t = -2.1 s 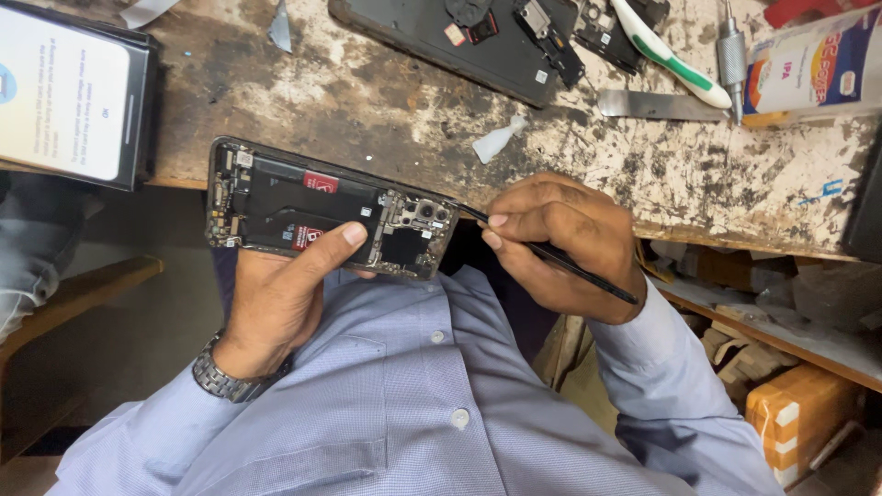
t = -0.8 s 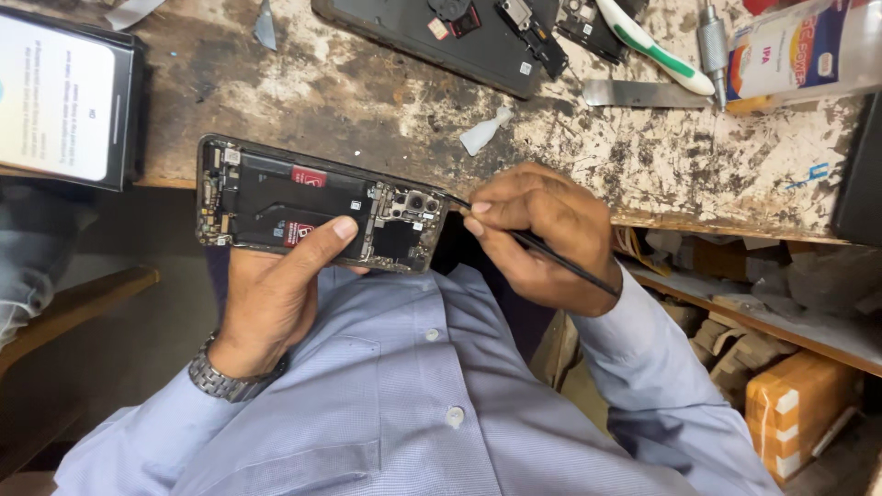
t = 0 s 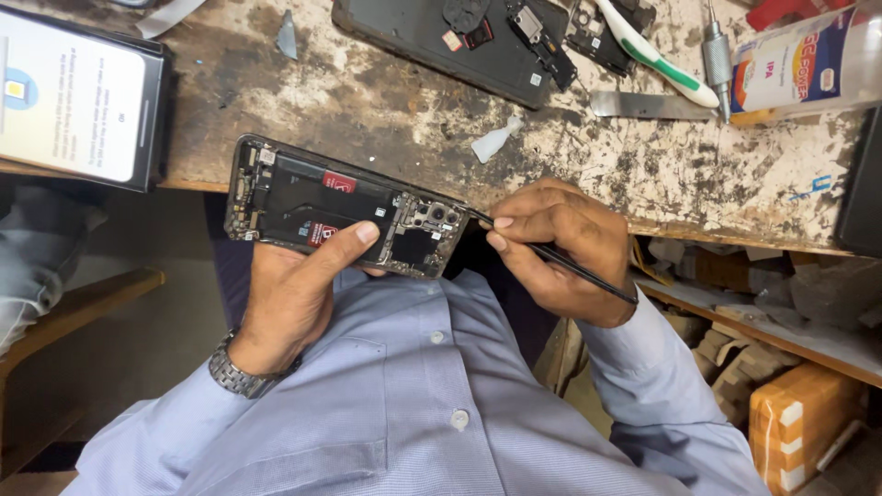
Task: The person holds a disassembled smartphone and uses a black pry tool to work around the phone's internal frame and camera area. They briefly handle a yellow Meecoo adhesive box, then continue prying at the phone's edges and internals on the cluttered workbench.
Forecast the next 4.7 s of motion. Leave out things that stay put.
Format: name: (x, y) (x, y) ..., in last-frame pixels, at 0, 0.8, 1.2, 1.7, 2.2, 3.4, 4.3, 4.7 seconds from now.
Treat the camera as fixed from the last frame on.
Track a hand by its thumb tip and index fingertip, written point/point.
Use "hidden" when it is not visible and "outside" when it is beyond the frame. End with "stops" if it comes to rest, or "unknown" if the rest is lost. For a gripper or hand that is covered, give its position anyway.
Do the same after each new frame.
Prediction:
disassembled smartphone with exposed battery: (346, 207) (348, 208) (344, 208) (348, 208) (340, 216) (314, 224) stops
black tweezer-like pry tool: (549, 254) (552, 255) (543, 254) (545, 257) (486, 232) (436, 246) (450, 237) (427, 234)
left hand: (367, 232)/(368, 209) (368, 232)/(367, 207) (366, 232)/(365, 207) (368, 233)/(367, 208) (359, 236)/(357, 205) (336, 246)/(338, 213) (342, 244)/(344, 213) (338, 244)/(337, 208)
right hand: (488, 234)/(512, 231) (495, 235)/(519, 232) (483, 234)/(507, 235) (481, 235)/(504, 234) (443, 229)/(451, 204) (412, 240)/(413, 226) (411, 234)/(419, 213) (396, 223)/(405, 202)

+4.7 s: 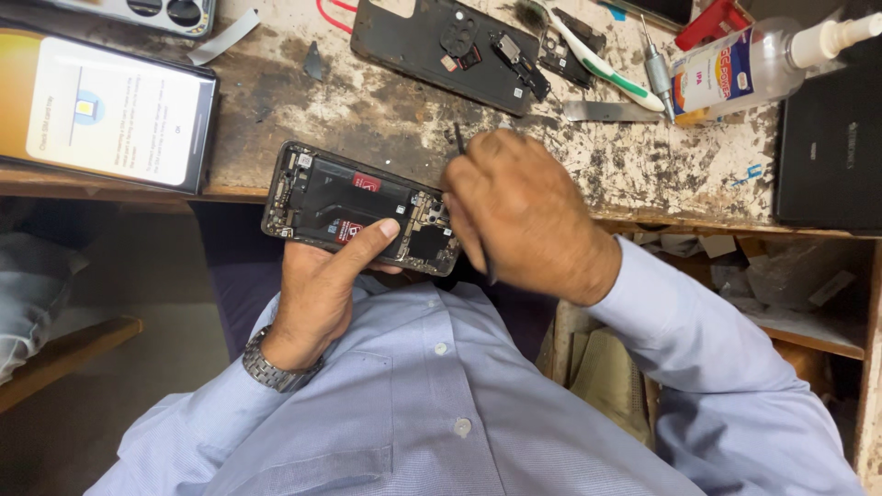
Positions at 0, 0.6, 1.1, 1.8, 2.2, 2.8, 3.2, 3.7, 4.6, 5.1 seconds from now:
disassembled smartphone with exposed battery: (364, 208) (371, 212) (376, 207) stops
black tweezer-like pry tool: (474, 203) (573, 158) (578, 171) (559, 239) (554, 232) (549, 225) (535, 221) (541, 219) (500, 214) (477, 205)
left hand: (386, 226)/(381, 197) (387, 226)/(378, 194) (391, 217)/(383, 191) (398, 223)/(392, 197) stops
right hand: (446, 196)/(454, 176) (516, 137)/(558, 148) (555, 158)/(566, 132) (516, 225)/(524, 216) (511, 221)/(523, 216) (504, 214)/(518, 214) (493, 216)/(504, 210) (491, 208)/(502, 202) (450, 204)/(455, 197) (439, 201)/(447, 194)

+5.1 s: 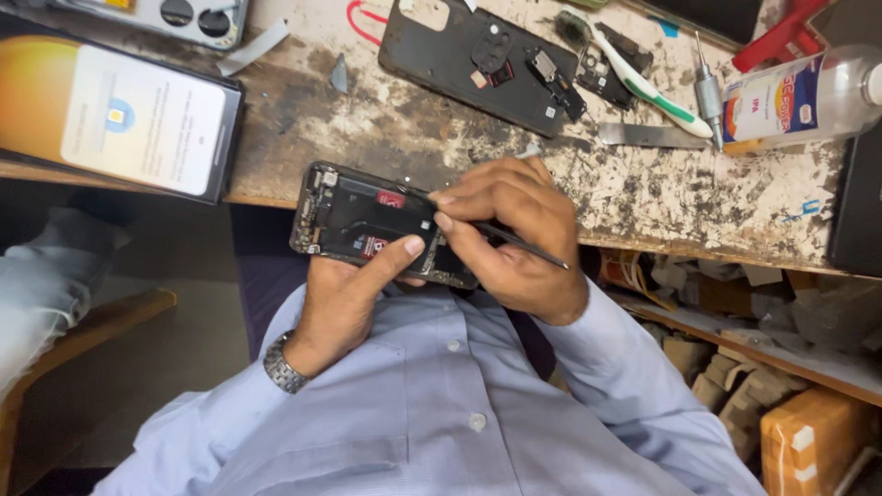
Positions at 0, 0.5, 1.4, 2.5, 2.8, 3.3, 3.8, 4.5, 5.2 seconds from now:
disassembled smartphone with exposed battery: (391, 225) (394, 226) (395, 225) (390, 228) (389, 228) (387, 229) (388, 229) (386, 226) (382, 245)
black tweezer-like pry tool: (492, 231) (512, 240) (512, 237) (469, 237) (460, 233) (456, 230) (486, 234) (472, 234) (411, 205)
left hand: (411, 244)/(410, 216) (409, 247)/(408, 216) (411, 248)/(414, 223) (409, 249)/(411, 225) (407, 248)/(408, 222) (407, 248)/(407, 222) (408, 250)/(412, 227) (411, 247)/(417, 228) (409, 271)/(408, 245)
right hand: (452, 224)/(461, 219) (460, 225)/(466, 219) (456, 220)/(468, 217) (427, 230)/(432, 222) (419, 225)/(421, 219) (412, 220)/(414, 213) (433, 215)/(444, 209) (427, 221)/(434, 211) (371, 222)/(385, 199)

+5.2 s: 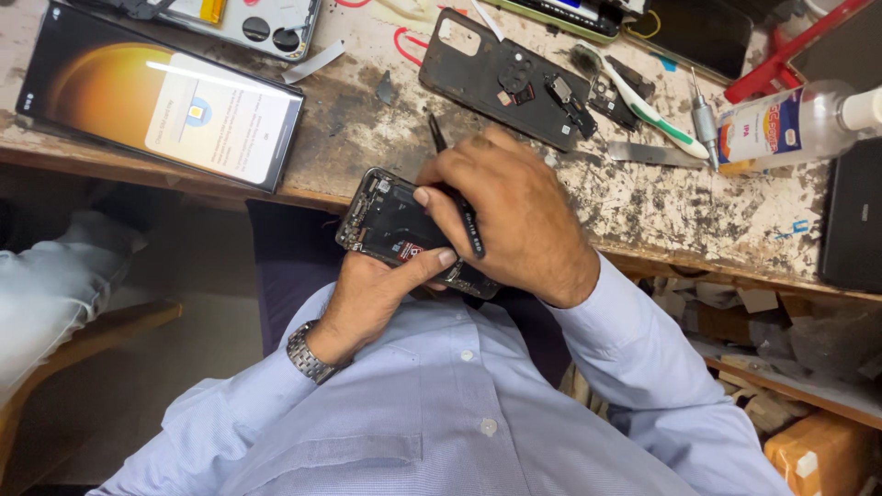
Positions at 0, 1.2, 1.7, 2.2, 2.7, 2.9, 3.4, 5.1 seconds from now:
disassembled smartphone with exposed battery: (418, 233) (429, 269) (436, 249) (446, 232) (430, 243) (428, 249) (429, 241) hidden
black tweezer-like pry tool: (456, 186) (520, 182) (568, 210) (595, 214) (541, 252) (507, 269) (507, 259) hidden
left hand: (442, 257)/(440, 235) (445, 297)/(449, 262) (455, 283)/(464, 224) (457, 254)/(465, 170) (440, 263)/(444, 230) (441, 267)/(443, 232) (446, 258)/(449, 231) (469, 112)/(459, 77)
right hand: (421, 199)/(433, 180) (487, 171)/(482, 160) (556, 191)/(535, 197) (581, 209)/(582, 184) (516, 245)/(520, 217) (482, 257)/(487, 240) (479, 242)/(482, 230) (471, 130)/(470, 108)

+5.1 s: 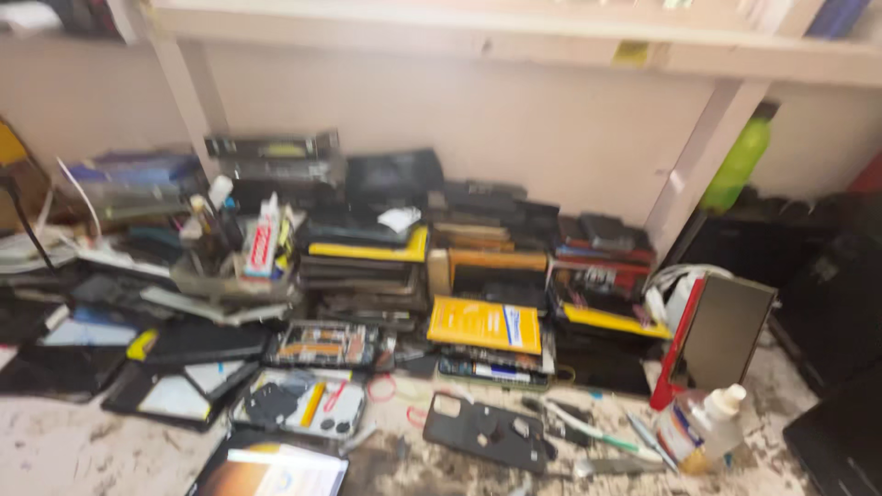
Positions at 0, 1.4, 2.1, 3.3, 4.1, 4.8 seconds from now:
left hand: (457, 467)/(449, 441) outside outside outside outside outside
right hand: (452, 482)/(448, 466) outside outside outside outside outside

